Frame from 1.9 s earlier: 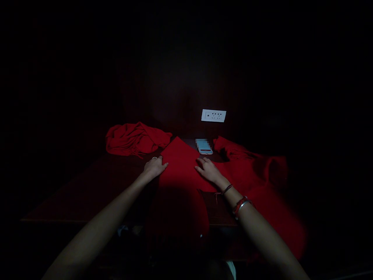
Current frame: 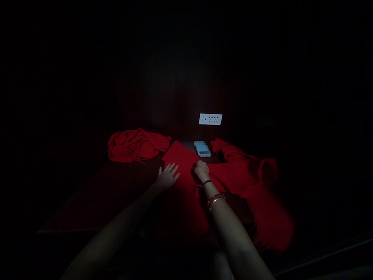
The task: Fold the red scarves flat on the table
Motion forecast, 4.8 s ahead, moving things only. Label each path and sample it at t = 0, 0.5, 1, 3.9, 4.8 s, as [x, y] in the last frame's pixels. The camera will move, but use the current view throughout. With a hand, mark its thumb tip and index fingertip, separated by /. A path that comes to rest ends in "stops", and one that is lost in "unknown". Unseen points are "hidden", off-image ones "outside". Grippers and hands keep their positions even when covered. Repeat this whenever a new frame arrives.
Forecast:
red fringed scarf: [186, 182] [186, 182] [187, 186] [253, 179] [196, 143]
left hand: [179, 174]/[178, 166] [179, 174]/[177, 166] [176, 175]/[175, 166] [220, 175]/[219, 170] [167, 101]/[165, 101]
right hand: [195, 168]/[197, 167] [190, 165]/[196, 161] [181, 176]/[183, 166] [269, 148]/[266, 146] [217, 123]/[217, 121]

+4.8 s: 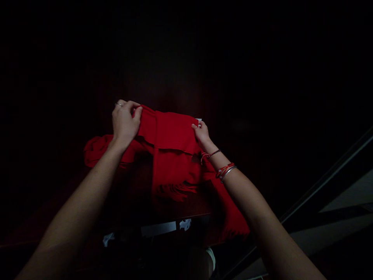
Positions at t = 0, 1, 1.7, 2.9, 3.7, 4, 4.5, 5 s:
red fringed scarf: [172, 144] [174, 175] [164, 176] [166, 174] [177, 182] [177, 183] [180, 184] [180, 179]
left hand: [141, 107]/[140, 107] [147, 182]/[143, 165] unknown
right hand: [193, 126]/[193, 124] [197, 165]/[198, 162] [196, 165]/[198, 163] [186, 168]/[190, 154] [194, 183]/[198, 163] [205, 196]/[197, 178] [204, 190]/[196, 186] [187, 176]/[190, 168]

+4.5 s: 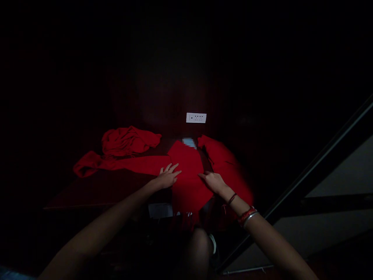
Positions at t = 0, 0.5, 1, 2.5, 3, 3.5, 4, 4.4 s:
left hand: [176, 179]/[181, 172] [179, 166]/[174, 159] [177, 164]/[173, 159] [169, 172]/[161, 164] [163, 173]/[158, 165] [173, 174]/[173, 165] [178, 168]/[179, 160] [178, 167]/[179, 160]
right hand: [205, 178]/[199, 175] [191, 166]/[193, 160] [197, 160]/[200, 153] [175, 158]/[171, 158] [172, 165]/[171, 157] unknown

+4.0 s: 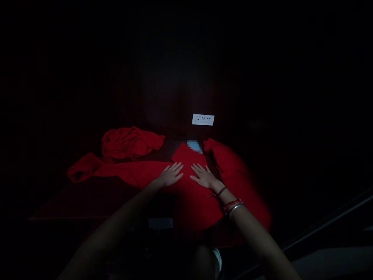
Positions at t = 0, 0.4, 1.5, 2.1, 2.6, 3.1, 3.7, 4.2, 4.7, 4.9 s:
left hand: [183, 175]/[183, 166] [182, 174]/[183, 165] [183, 171]/[185, 162] [184, 176]/[183, 166] [178, 169]/[175, 159] [94, 168]/[82, 165] [154, 164]/[157, 160] [146, 153]/[152, 143] [113, 170]/[109, 157] [133, 169]/[134, 159]
right hand: [190, 177]/[191, 167] [188, 174]/[191, 165] [193, 173]/[196, 162] [192, 176]/[194, 167] [193, 173]/[196, 161] [176, 182]/[180, 170] [166, 158]/[169, 152] [183, 150]/[181, 144] [173, 178]/[175, 168] [174, 176]/[176, 166]

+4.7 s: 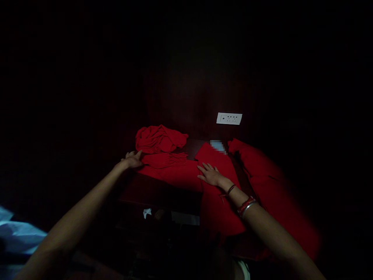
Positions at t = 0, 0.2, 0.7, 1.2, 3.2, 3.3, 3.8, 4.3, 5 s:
red fringed scarf: [202, 177] [202, 178] [206, 178] [206, 178] [205, 177] [205, 178] [207, 178] [207, 180] [212, 182]
left hand: [145, 163]/[142, 151] [161, 164]/[161, 154] [164, 159]/[164, 151] [179, 174]/[178, 164] [136, 160]/[135, 158] [137, 158]/[136, 156] [129, 138]/[127, 135] [176, 144]/[177, 136] [198, 171]/[201, 161]
right hand: [197, 176]/[198, 167] [199, 175]/[199, 165] [202, 174]/[204, 164] [203, 174]/[205, 164] [182, 170]/[182, 163] [181, 170]/[180, 163] [191, 170]/[189, 165] [193, 152]/[194, 148] [222, 173]/[214, 156]

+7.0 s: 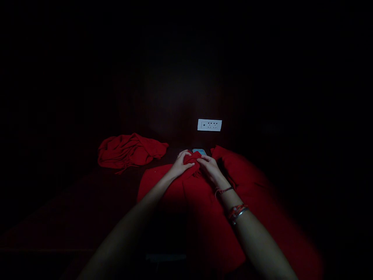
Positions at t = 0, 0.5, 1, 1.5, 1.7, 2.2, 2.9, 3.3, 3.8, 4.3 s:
red fringed scarf: [191, 194] [191, 196] [193, 196] [196, 196] [192, 195] [193, 197] [183, 198] [184, 197] [184, 197] hidden
left hand: [193, 164]/[193, 156] [191, 163]/[189, 157] [190, 162]/[188, 153] [190, 164]/[191, 154] [182, 156]/[187, 148] [180, 171]/[185, 167] [169, 168]/[174, 161] [170, 170]/[177, 165] [179, 172]/[179, 170] unknown
right hand: [196, 160]/[196, 158] [199, 163]/[195, 157] [202, 161]/[201, 158] [198, 162]/[197, 160] [202, 169]/[202, 168] [202, 180]/[200, 178] [187, 173]/[185, 174] [184, 164]/[182, 165] [184, 163]/[182, 163] [195, 170]/[192, 165]

